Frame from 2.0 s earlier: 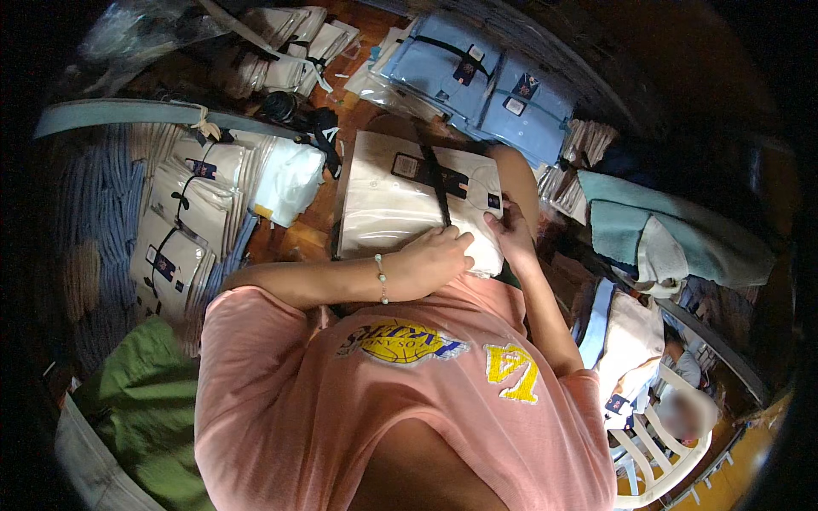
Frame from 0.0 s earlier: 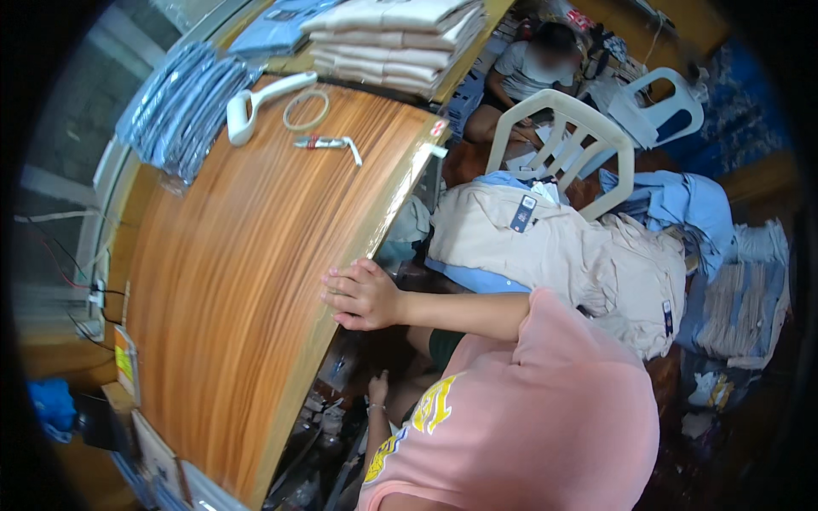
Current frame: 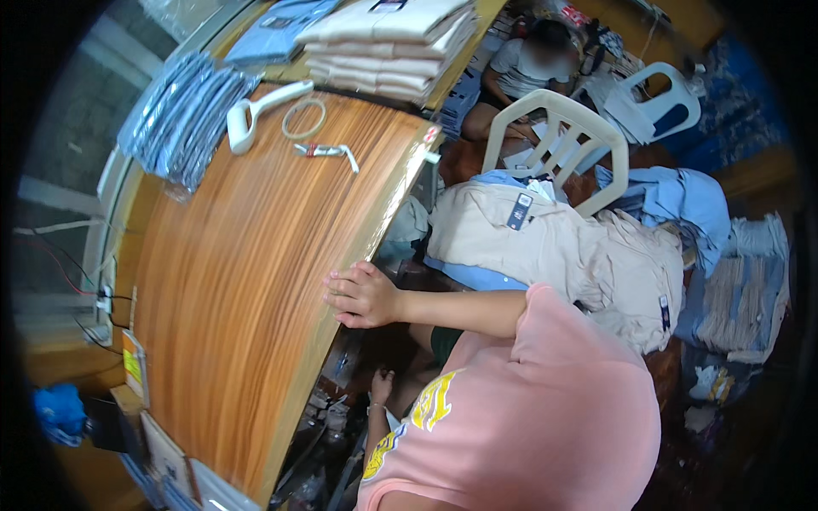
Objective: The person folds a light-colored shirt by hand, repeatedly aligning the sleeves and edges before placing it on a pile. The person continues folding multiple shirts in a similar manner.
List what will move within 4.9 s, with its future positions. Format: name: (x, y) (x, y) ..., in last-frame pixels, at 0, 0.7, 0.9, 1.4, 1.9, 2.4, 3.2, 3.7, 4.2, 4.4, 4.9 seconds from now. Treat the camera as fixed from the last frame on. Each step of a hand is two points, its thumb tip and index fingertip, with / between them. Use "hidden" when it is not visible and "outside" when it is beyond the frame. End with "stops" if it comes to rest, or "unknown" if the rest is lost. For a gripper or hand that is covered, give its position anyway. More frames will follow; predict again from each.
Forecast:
left hand: (392, 372)/(385, 366) (441, 306)/(443, 286) (472, 282)/(473, 272) (426, 257)/(421, 253) (471, 246)/(467, 241) (437, 255)/(434, 249) (445, 251)/(443, 247) (521, 240)/(517, 232) (482, 282)/(478, 274) (479, 283)/(475, 275) (538, 276)/(532, 262)
right hand: (338, 316)/(326, 297) (547, 320)/(550, 318) (584, 330)/(584, 330) (629, 300)/(630, 300) (605, 299)/(605, 299) (597, 345)/(597, 345) (592, 404)/(582, 403) (722, 472)/(725, 455) (727, 456)/(730, 439) (723, 460)/(727, 444) (705, 448)/(701, 438)

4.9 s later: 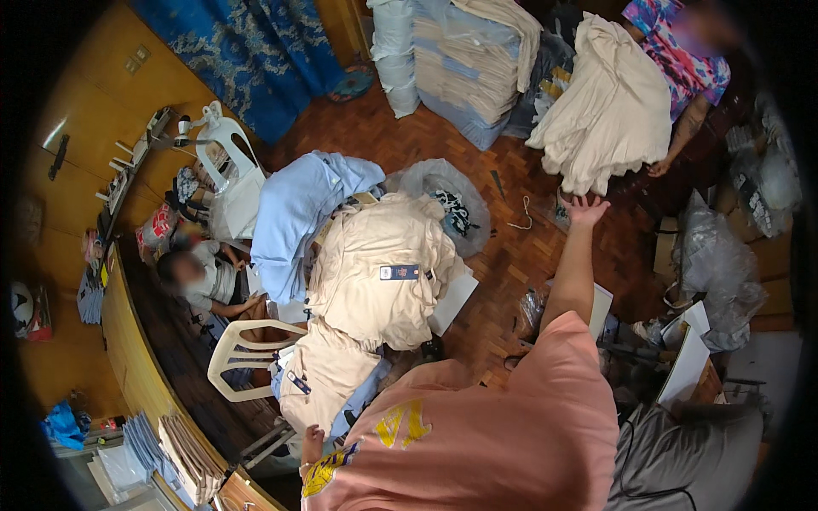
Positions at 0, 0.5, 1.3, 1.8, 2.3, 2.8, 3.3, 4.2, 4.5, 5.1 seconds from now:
bundle of loose cream garments: (606, 107) (606, 172) (582, 293) (522, 273) (335, 329) (316, 275) (354, 270) (337, 302) (337, 302) hidden
cream garment: hidden hidden hidden hidden hidden hidden hidden (295, 223) (272, 230) (359, 306)
left hand: (322, 433)/(316, 428) (335, 388)/(323, 370) (541, 371)/(561, 339) (348, 337)/(350, 322) (283, 372)/(302, 350) (360, 368)/(339, 358) (346, 319)/(323, 311) (181, 264)/(188, 257) (161, 288)/(166, 276) (299, 365)/(303, 367)
right hand: (610, 204)/(597, 198) (622, 221)/(610, 213) (652, 278)/(650, 271) (624, 295)/(625, 287) (532, 172)/(538, 160) (412, 152)/(416, 142) (408, 251)/(410, 236) (429, 93)/(421, 92) (456, 106)/(442, 99) (433, 247)/(428, 252)

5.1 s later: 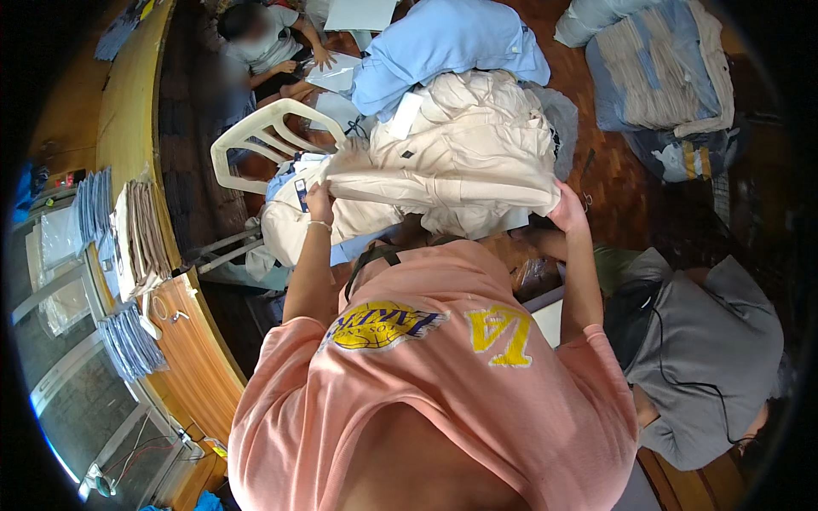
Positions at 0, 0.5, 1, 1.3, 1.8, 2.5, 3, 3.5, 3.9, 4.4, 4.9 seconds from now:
cream garment: (445, 169) (456, 126) (460, 140) (458, 159) (465, 156) (464, 153) (468, 154) (435, 140) (469, 64) (454, 164) (449, 186)
left hand: (328, 181)/(329, 184) (288, 101)/(301, 98) (341, 209)/(340, 201) (390, 194)/(385, 178) (451, 158)/(449, 153) (451, 168)/(452, 165) (468, 154)/(475, 151) (447, 88)/(446, 79) (443, 28)/(429, 17) (428, 143)/(423, 133) (424, 166)/(420, 157)
right hand: (554, 182)/(542, 180) (636, 117)/(631, 115) (611, 176)/(611, 168) (519, 181)/(520, 171) (466, 155)/(472, 155) (466, 162)/(473, 160) (477, 152)/(481, 153) (457, 117)/(466, 116) (526, 32)/(532, 19) (476, 141)/(479, 134) (473, 169)/(476, 163)

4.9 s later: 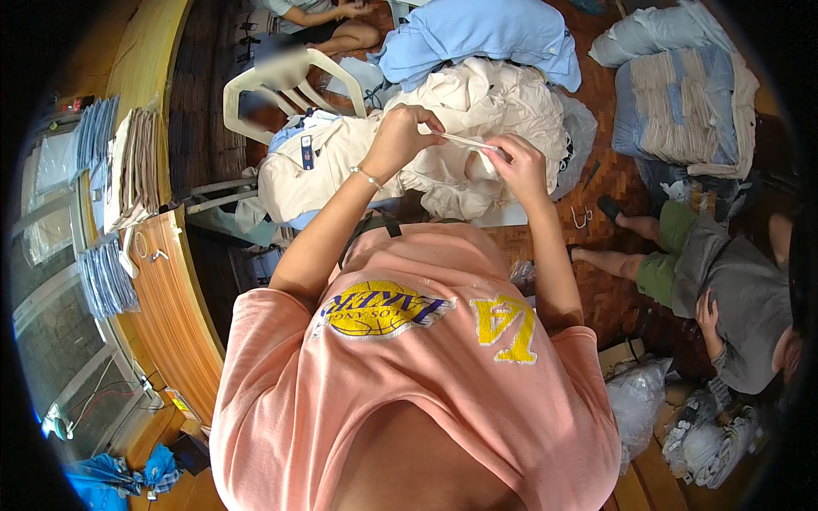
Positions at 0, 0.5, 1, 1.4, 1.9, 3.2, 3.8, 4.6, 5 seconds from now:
cream garment: (458, 166) (458, 170) (461, 147) (463, 86) (435, 126) (284, 140) (328, 162) stops
left hand: (439, 138)/(437, 128) (440, 145)/(440, 137) (443, 168)/(452, 164) (337, 76)/(321, 64) (381, 132)/(379, 141) (154, 163)/(163, 158) (263, 231)/(260, 232) (425, 121)/(430, 106) (421, 83)/(418, 81)
right hand: (489, 150)/(492, 145) (490, 159)/(494, 153) (495, 134)/(494, 117) (593, 98)/(595, 97) (476, 113)/(475, 119) (427, 73)/(434, 66) (440, 209)/(446, 199) (498, 118)/(504, 117) (530, 130)/(533, 130)

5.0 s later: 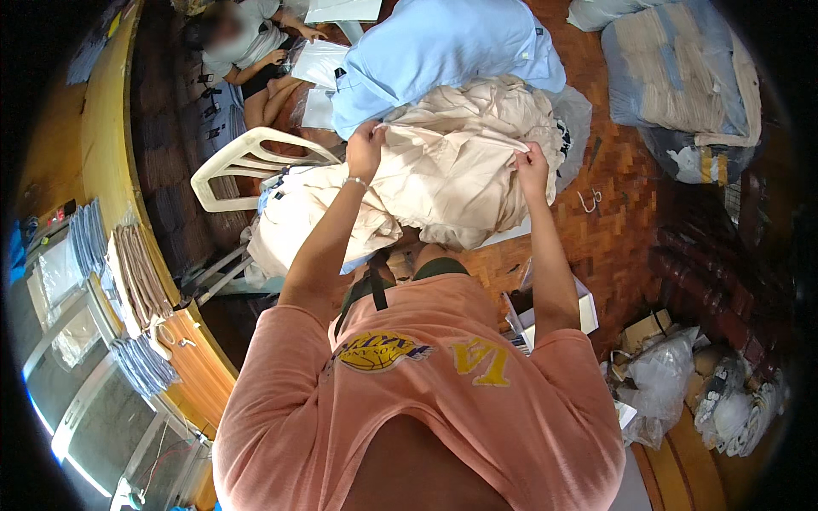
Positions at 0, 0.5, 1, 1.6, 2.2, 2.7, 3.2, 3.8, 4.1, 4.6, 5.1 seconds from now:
cream garment: (450, 172) (446, 182) (440, 181) (481, 335) (419, 203) (423, 213) (429, 227) (437, 221) (429, 222) (433, 224) (429, 230)
left hand: (381, 131)/(379, 128) (423, 172)/(434, 152) (408, 151)/(415, 141) (643, 311)/(685, 219) (410, 151)/(411, 141) (391, 188)/(382, 181) (412, 218)/(402, 210) (447, 216)/(448, 210) (415, 198)/(415, 193) (403, 194)/(403, 181) (394, 214)/(389, 207)
right hand: (515, 151)/(518, 149) (460, 144)/(466, 137) (473, 143)/(473, 143) unknown

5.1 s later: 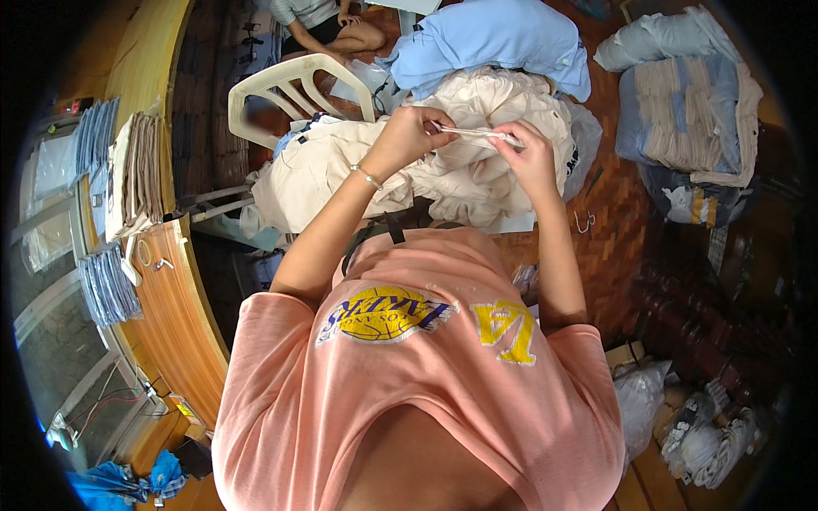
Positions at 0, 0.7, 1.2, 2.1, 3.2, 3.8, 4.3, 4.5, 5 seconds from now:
cream garment: (476, 164) (466, 162) (467, 164) (470, 165) (485, 151) (452, 152) (343, 148) (288, 138) (257, 158)
left hand: (452, 138)/(448, 132) (445, 136)/(444, 127) (447, 140)/(448, 130) (447, 141)/(449, 133) (446, 151)/(443, 167) (359, 145)/(370, 145) (194, 167)/(210, 160) (165, 149)/(174, 148) (186, 207)/(193, 207)
right hand: (494, 138)/(499, 132) (490, 145)/(494, 139) (492, 150)/(497, 146) (493, 158)/(498, 152) (547, 186)/(543, 193) (511, 153)/(508, 152) (520, 105)/(519, 93) (464, 72)/(477, 61) (408, 137)/(419, 125)

